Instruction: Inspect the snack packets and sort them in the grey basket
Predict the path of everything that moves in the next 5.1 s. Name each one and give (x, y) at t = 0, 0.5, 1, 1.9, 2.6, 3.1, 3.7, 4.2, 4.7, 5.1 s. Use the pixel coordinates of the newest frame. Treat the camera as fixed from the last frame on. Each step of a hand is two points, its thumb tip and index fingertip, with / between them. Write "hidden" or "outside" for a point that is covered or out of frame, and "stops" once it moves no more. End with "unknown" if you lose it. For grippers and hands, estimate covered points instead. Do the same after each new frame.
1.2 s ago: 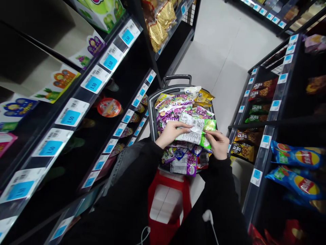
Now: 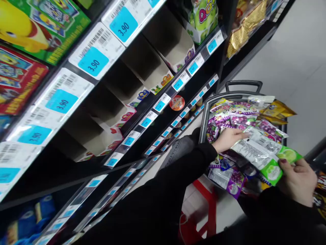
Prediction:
green gummy candy packet: (265, 154) (262, 151) (266, 151) (266, 146) (270, 144) (268, 141) (251, 137) (249, 146) (247, 148) (259, 151)
green gummy candy packet: (203, 14) (203, 14) (203, 14) (203, 14) (203, 14) (203, 14) (203, 14) (203, 14) (205, 13) (226, 59)
left hand: (252, 136)/(245, 141) (250, 132)/(249, 133) (254, 149)/(261, 139) (250, 142)/(256, 142) (254, 139)/(253, 129) (254, 131)/(254, 128) (223, 105)/(225, 109) (219, 96)/(219, 99) outside (223, 48)/(219, 48)
right hand: (277, 158)/(284, 152) (281, 156)/(283, 152) (273, 157)/(278, 149) unknown

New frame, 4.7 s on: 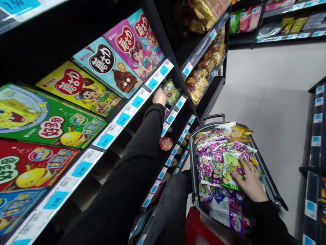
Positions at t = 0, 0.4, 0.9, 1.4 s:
green gummy candy packet: (171, 92) (186, 114) (238, 170) (226, 171)
left hand: (166, 88)/(164, 90) (178, 114)/(177, 113) (232, 186)/(233, 171) (218, 175)/(218, 165)
right hand: (233, 170)/(239, 157) (245, 168)/(243, 162) (244, 174)/(238, 162) (238, 180)/(239, 162)

